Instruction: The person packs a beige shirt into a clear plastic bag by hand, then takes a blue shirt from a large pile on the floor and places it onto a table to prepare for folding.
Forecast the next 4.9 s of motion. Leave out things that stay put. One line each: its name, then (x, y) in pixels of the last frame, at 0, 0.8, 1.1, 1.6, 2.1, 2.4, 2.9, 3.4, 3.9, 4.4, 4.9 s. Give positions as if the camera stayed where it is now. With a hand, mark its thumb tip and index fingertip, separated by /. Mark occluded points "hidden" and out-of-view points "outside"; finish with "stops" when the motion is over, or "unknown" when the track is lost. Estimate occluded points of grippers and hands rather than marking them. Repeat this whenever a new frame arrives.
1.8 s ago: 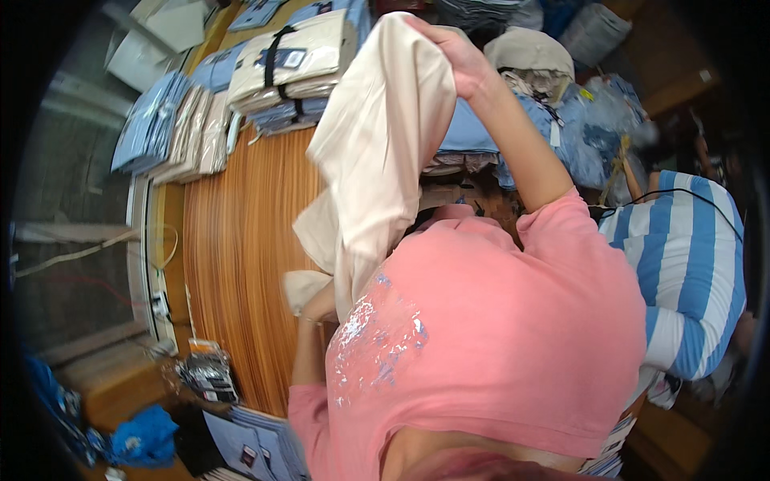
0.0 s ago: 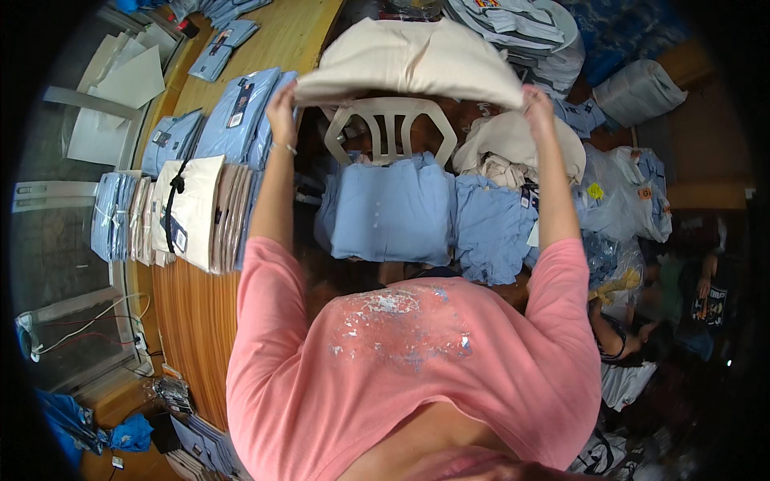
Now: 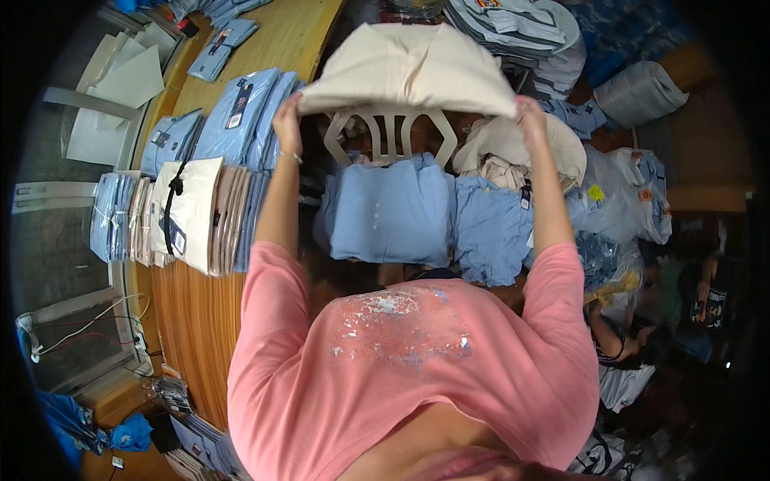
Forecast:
beige shirt: (409, 70) (373, 112) stops
beige shirt: hidden hidden hidden hidden hidden hidden (209, 452) (207, 458) (217, 473) (210, 409) (259, 322)
clear plastic bag: hidden hidden hidden hidden hidden hidden (205, 459) (203, 464) (213, 478) (198, 446) (238, 365)
left hand: (294, 101)/(300, 94) (336, 187)/(320, 175) (342, 308)/(329, 296) (219, 451)/(214, 438) (212, 476)/(210, 473) (207, 464)/(208, 464) (207, 473)/(206, 471) (202, 475)/(200, 473) outside (216, 457)/(214, 450) (240, 398)/(240, 398)
right hand: (518, 104)/(515, 98) (446, 190)/(446, 179) (356, 293)/(341, 289) (254, 402)/(250, 400) (231, 385)/(223, 384) stops

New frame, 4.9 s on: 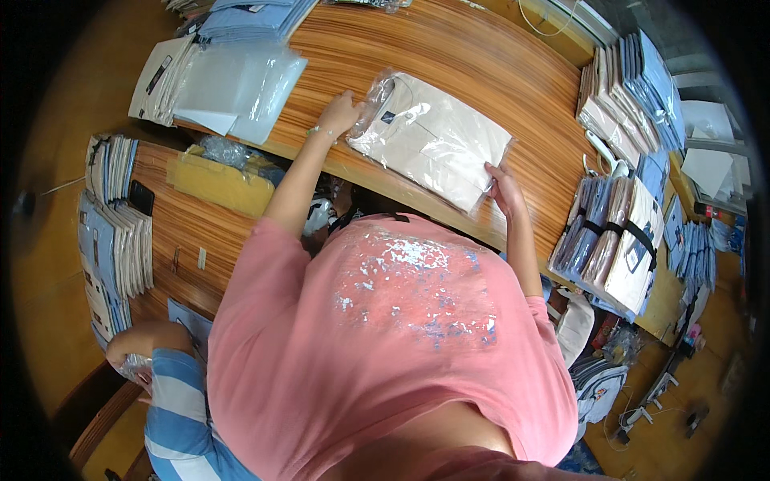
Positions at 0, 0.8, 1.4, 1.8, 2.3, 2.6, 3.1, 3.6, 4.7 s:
beige shirt: (433, 138) (431, 127) (349, 72) (388, 99) (388, 99) (388, 99) (388, 99) (388, 99) (379, 103)
clear plastic bag: (428, 137) (459, 145) (557, 107) (366, 18) (229, 65) (288, 81) (290, 79) (247, 86) (275, 80)
white paper sheet: hidden (352, 115) (249, 34) (138, 77) (134, 114) (180, 75) (227, 85) (82, 166) (213, 58)
left hand: (357, 103)/(351, 97) (362, 90)/(360, 95) (280, 35)/(279, 35) (62, 112)/(60, 106) (107, 122)/(107, 120) (164, 69)/(167, 67) (198, 81)/(198, 76) (63, 134)/(66, 128) (244, 65)/(235, 49)
right hand: (488, 162)/(484, 159) (525, 157)/(522, 146) (594, 95)/(591, 80) (322, 23)/(312, 14) (254, 29)/(252, 23) (331, 76)/(325, 71) (300, 75)/(297, 68) (283, 82)/(280, 71) (396, 84)/(390, 70)

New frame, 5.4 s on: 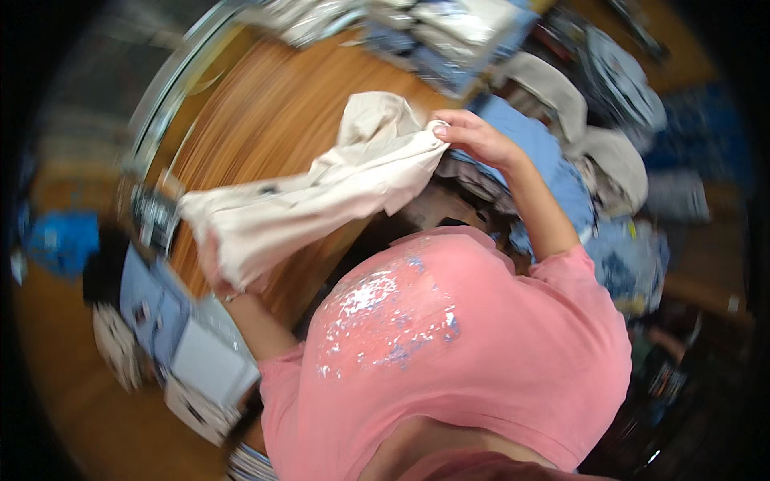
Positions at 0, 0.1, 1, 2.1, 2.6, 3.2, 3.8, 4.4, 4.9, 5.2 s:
beige shirt: (325, 192) (385, 168) (563, 161) (517, 161) (498, 152) (516, 169) (577, 95) (574, 69) (561, 72) (550, 83)
left hand: (213, 233)/(226, 203) (254, 202)/(281, 159) (548, 65)/(574, 103) (507, 109)/(508, 120) (476, 107)/(469, 106) (471, 112)/(472, 125) outside (527, 11)/(518, 11) (523, 7)/(520, 5) (511, 51)/(505, 49)
right hand: (434, 131)/(424, 136) (532, 111)/(507, 110) (621, 227)/(618, 216) (563, 204)/(554, 196) (531, 200)/(529, 202) (582, 216)/(574, 209) (659, 129)/(657, 126) (635, 120)/(636, 113) (626, 105)/(627, 100) (599, 140)/(599, 133)

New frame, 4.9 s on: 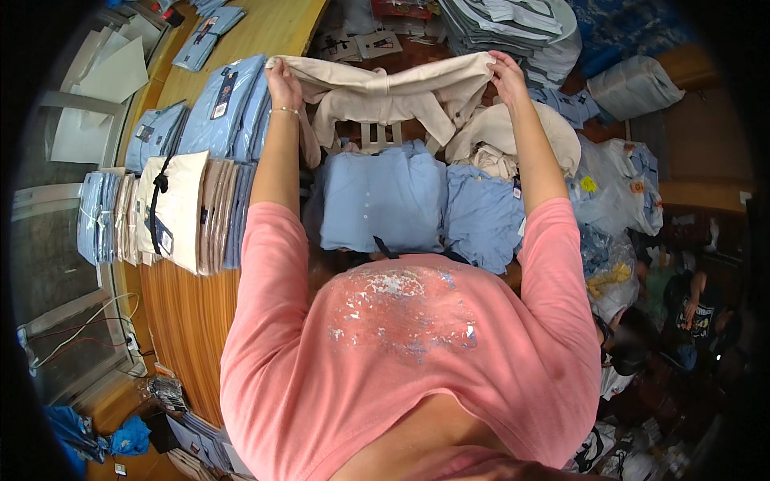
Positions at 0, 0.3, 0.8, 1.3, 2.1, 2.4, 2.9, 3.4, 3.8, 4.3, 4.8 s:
beige shirt: (383, 82) (382, 102) stops
light blue shirt: (383, 202) (383, 202) (383, 202) (386, 206) (394, 212) (395, 229) (392, 228) (388, 220) (390, 220) (386, 222) (376, 218)
left hand: (277, 61)/(277, 56) (302, 121)/(298, 119) (363, 179)/(364, 172) (364, 176)/(366, 169) (355, 206)/(358, 205) (381, 230)/(384, 228) (385, 217)/(393, 215) (373, 229)/(382, 226) (395, 250)/(389, 243) (377, 232)/(374, 233) (322, 128)/(344, 122)
right hand: (488, 63)/(488, 53) (477, 132)/(474, 121) (404, 211)/(401, 208) (375, 183)/(379, 181) (388, 198)/(388, 198) (398, 228)/(395, 221) (383, 228)/(382, 227) (379, 232)/(380, 231) (361, 242)/(371, 233) (364, 242)/(373, 236) (364, 196)/(372, 192)

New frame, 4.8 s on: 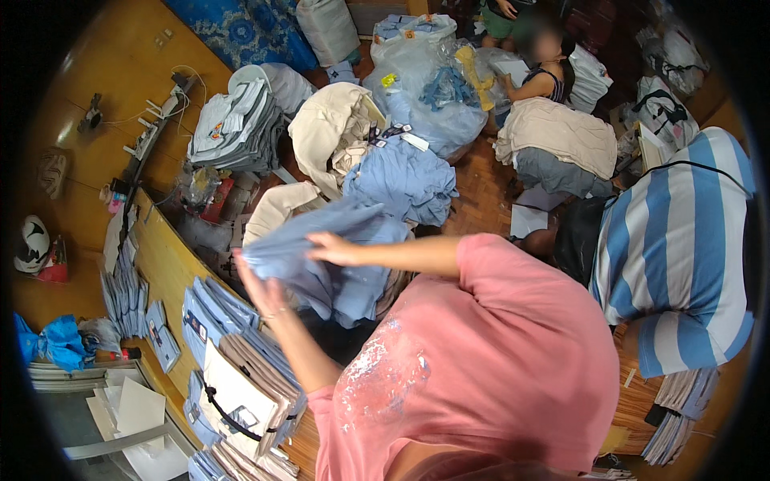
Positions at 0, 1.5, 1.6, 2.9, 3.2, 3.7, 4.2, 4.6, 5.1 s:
light blue shirt: (325, 253) (346, 239) (345, 241) (355, 244) (352, 252) (344, 258) (340, 258) (351, 257) (351, 254)
left hand: (235, 256)/(242, 244) (331, 251)/(322, 251) (330, 254)/(322, 255) (362, 286)/(359, 283) (375, 305)/(372, 302) (363, 302)/(359, 299) (352, 292)/(350, 288) (361, 292)/(358, 289) (354, 290)/(348, 290)
right hand: (304, 255)/(307, 249) (349, 252)/(345, 246) (346, 250)/(343, 246) (385, 274)/(382, 268) (397, 292)/(395, 284) (391, 288)/(391, 279) (382, 290)/(381, 282) (388, 286)/(390, 277) (381, 282)/(381, 276)

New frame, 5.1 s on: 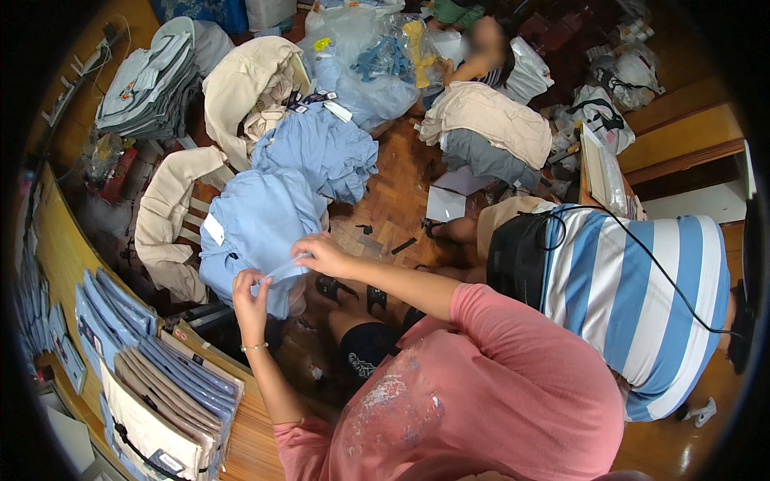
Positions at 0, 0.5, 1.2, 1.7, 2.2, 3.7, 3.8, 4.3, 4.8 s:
light blue shirt: (262, 234) (260, 233) (257, 237) (237, 260) (238, 256) (240, 233) (233, 234) (251, 211) (259, 237)
left hand: (267, 280)/(260, 280) (275, 287)/(265, 287) (271, 289)/(265, 287) (229, 265)/(221, 263) (221, 245)/(213, 241) (228, 318)/(224, 305) (218, 346)/(213, 326) (276, 282)/(279, 297) (297, 327)/(295, 315)
right hand: (298, 267)/(298, 261) (302, 269)/(304, 262) (302, 273)/(302, 267) (257, 229)/(253, 220) (245, 204)/(243, 195) (217, 148)/(218, 161) (202, 125)/(203, 139) (257, 91)/(246, 102) (224, 120)/(196, 130)

